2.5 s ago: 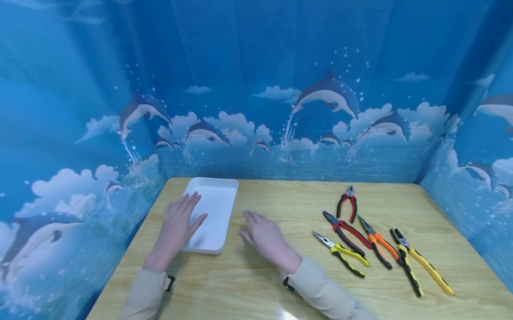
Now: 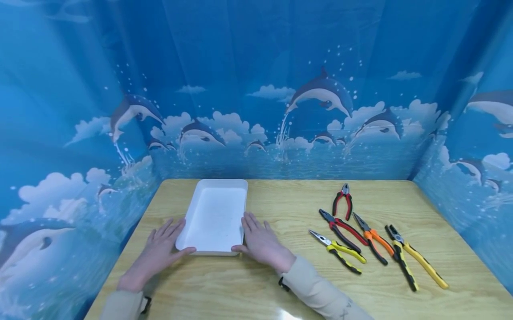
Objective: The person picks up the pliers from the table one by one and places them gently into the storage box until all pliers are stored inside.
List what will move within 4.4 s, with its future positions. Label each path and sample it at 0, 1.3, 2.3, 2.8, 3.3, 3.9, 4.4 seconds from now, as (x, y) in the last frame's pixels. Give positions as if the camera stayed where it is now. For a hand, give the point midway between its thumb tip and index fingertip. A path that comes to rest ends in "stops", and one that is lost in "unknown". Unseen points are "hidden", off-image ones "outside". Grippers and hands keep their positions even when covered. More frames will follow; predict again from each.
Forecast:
white plastic tray: (214, 216) (225, 216) (237, 215) (242, 215) (248, 216) (254, 217) (259, 217)
left hand: (189, 234) (200, 234) (213, 233) (218, 234) (224, 234) (231, 234) (235, 234)

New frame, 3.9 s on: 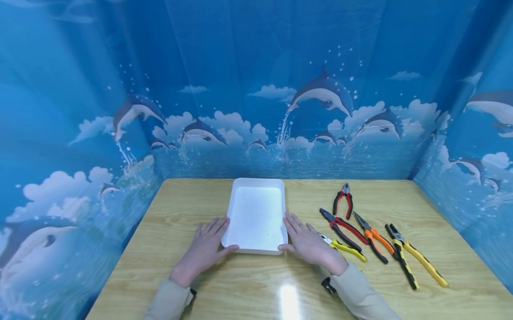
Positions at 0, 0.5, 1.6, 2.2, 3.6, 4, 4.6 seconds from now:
white plastic tray: (256, 215) (261, 215) (270, 214) (279, 213) (282, 213) stops
left hand: (232, 233) (236, 233) (248, 231) (257, 231) (262, 228) (263, 229) unknown

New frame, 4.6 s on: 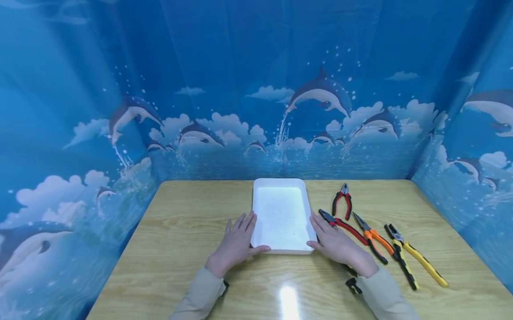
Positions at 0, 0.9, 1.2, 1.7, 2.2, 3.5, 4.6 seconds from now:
yellow and black needle-nose pliers: (341, 252) (341, 252) (341, 252) (331, 247) (331, 247) (318, 217) (278, 223)
right hand: (308, 229) (322, 221) (333, 241) (336, 254) (336, 252) (321, 219) (282, 226)

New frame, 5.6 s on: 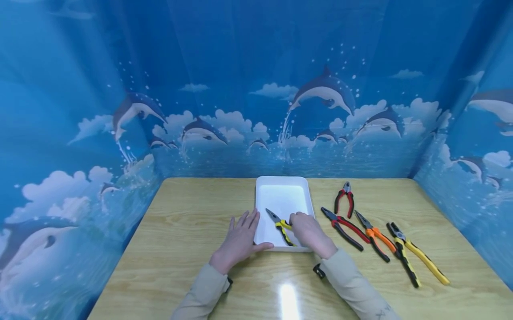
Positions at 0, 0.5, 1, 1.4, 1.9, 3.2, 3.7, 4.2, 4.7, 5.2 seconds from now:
yellow and black needle-nose pliers: (281, 225) (272, 222) (264, 222) stops
red and black combination pliers: (339, 223) (339, 223) (339, 223) (339, 223) (339, 223) (336, 220) (336, 220) (336, 222) (338, 213) (330, 209)
right hand: (291, 227) (278, 233) (271, 233) (272, 219) (288, 218) (342, 227) (341, 229) (341, 231) (341, 220) (333, 215)

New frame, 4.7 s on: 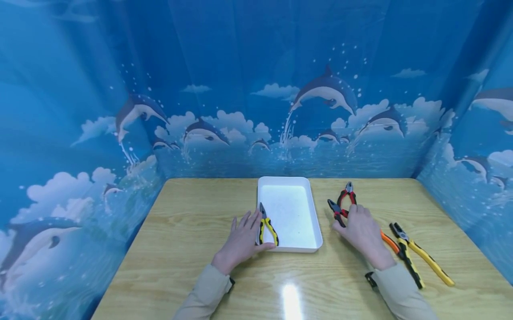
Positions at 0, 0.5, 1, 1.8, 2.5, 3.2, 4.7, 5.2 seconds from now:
red and black combination pliers: (340, 213) (332, 210) (318, 207) (292, 219) (289, 221) (285, 220) (281, 223) (281, 223)
right hand: (343, 221) (336, 215) (323, 215) (295, 224) (292, 229) (288, 232) (307, 210) (336, 194)

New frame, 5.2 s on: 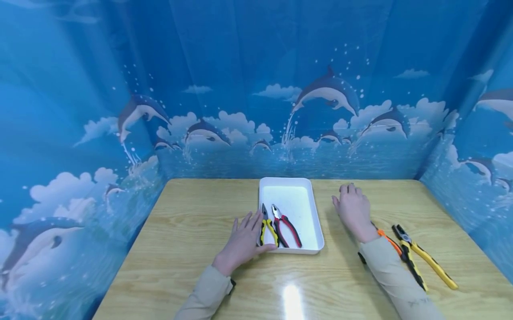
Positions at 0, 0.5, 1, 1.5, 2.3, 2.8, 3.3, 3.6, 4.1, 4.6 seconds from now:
small red and black cutting pliers: (349, 196) (349, 194) (343, 195) (338, 198) (333, 211) (334, 217) (334, 217) (333, 216) (335, 208) (328, 205)
right hand: (337, 195) (347, 205) (343, 206) (340, 211) (338, 228) (338, 234) (340, 234) (340, 229) (340, 222) (332, 219)

